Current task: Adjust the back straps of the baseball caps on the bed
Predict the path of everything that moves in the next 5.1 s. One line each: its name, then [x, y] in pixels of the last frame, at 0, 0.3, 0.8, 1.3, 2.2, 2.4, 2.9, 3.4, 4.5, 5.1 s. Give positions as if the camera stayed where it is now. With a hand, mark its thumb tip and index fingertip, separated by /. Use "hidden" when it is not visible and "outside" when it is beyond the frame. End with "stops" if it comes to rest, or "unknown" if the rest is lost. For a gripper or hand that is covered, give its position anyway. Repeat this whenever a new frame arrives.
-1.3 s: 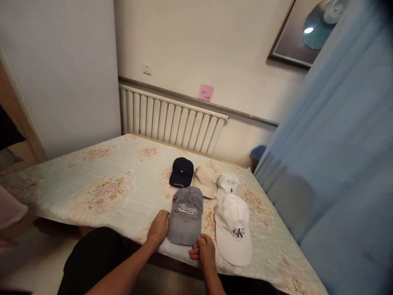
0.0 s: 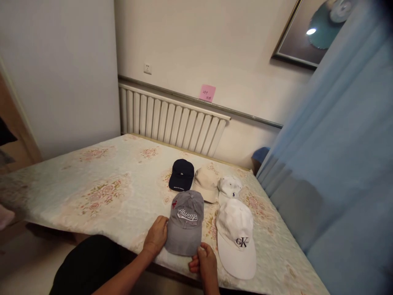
gray Always baseball cap: [185, 222] [185, 222] [185, 223] [185, 222] [188, 222] [188, 222] [188, 222] [188, 222] [181, 232] [183, 221]
left hand: [165, 224]/[170, 224] [165, 224]/[170, 223] [165, 223]/[170, 223] [165, 224]/[170, 222] [181, 222]/[180, 198] [178, 221]/[179, 197] [178, 224]/[179, 199] [177, 223]/[177, 199] [172, 200]/[180, 206] [178, 195]/[183, 192]
right hand: [200, 246]/[200, 245] [199, 245]/[200, 244] [199, 245]/[200, 244] [199, 245]/[200, 244] [210, 226]/[221, 208] [211, 225]/[220, 206] [210, 228]/[218, 209] [207, 225]/[213, 210] [196, 234]/[196, 226] [206, 220]/[204, 215]

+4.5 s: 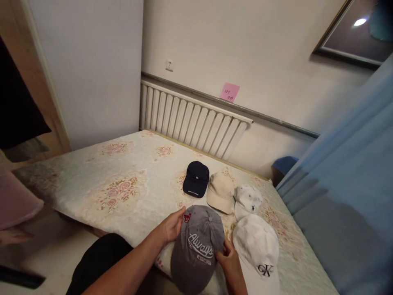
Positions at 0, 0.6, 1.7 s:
gray Always baseball cap: [198, 247] [205, 240] [191, 264]
left hand: [189, 207]/[197, 215] [203, 210]/[206, 205] [196, 224]/[197, 224]
right hand: [215, 252]/[214, 241] [230, 240]/[225, 231] [204, 244]/[200, 238]

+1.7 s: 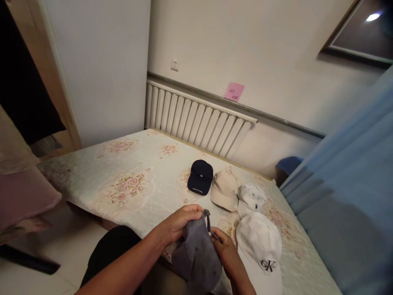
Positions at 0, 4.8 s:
gray Always baseball cap: [198, 254] [158, 189]
white CK baseball cap: [260, 250] [242, 257]
left hand: [203, 217]/[203, 217] [232, 233]/[236, 229]

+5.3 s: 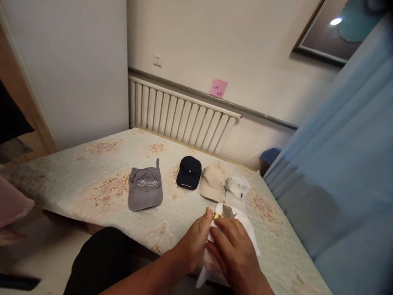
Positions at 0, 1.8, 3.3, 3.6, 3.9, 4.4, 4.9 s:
white CK baseball cap: [236, 238] [178, 226] [142, 188] stops
navy baseball cap: [189, 173] [189, 173] hidden [188, 172] [188, 180] [194, 206] [194, 206]
left hand: [212, 211]/[227, 222] [170, 181]/[171, 182] [178, 204]/[179, 203] [180, 203]/[181, 204] [169, 190]/[176, 194] [170, 188]/[175, 188] [171, 199]/[179, 188]

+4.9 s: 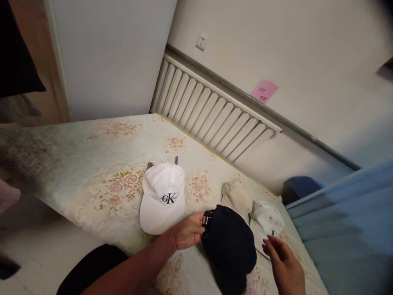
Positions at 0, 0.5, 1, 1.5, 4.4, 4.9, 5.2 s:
navy baseball cap: [229, 244] [226, 244] [224, 247] [217, 249] [166, 193] stops
beige baseball cap: [237, 197] [237, 197] [237, 197] [237, 197] [237, 202] [222, 233] [225, 239]
left hand: [207, 233]/[216, 216] [203, 233]/[213, 221] [207, 237]/[215, 227] [211, 227]/[212, 229] [208, 226]/[206, 230] [199, 208]/[208, 210] [207, 223]/[212, 216]
right hand: [265, 242]/[267, 239] [211, 232]/[203, 228] [212, 228]/[208, 229] [216, 222]/[203, 213] [240, 220]/[241, 222] unknown

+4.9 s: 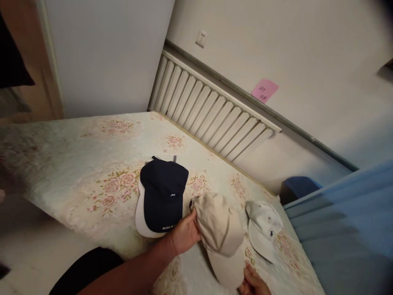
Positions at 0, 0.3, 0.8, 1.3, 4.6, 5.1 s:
beige baseball cap: [221, 235] [223, 242] [218, 246] [222, 239] [171, 194] [171, 194]
left hand: [197, 209]/[207, 212] [205, 225]/[210, 218] [208, 232]/[214, 223] [208, 231]/[214, 222] [210, 240]/[208, 242] [211, 237]/[209, 240]

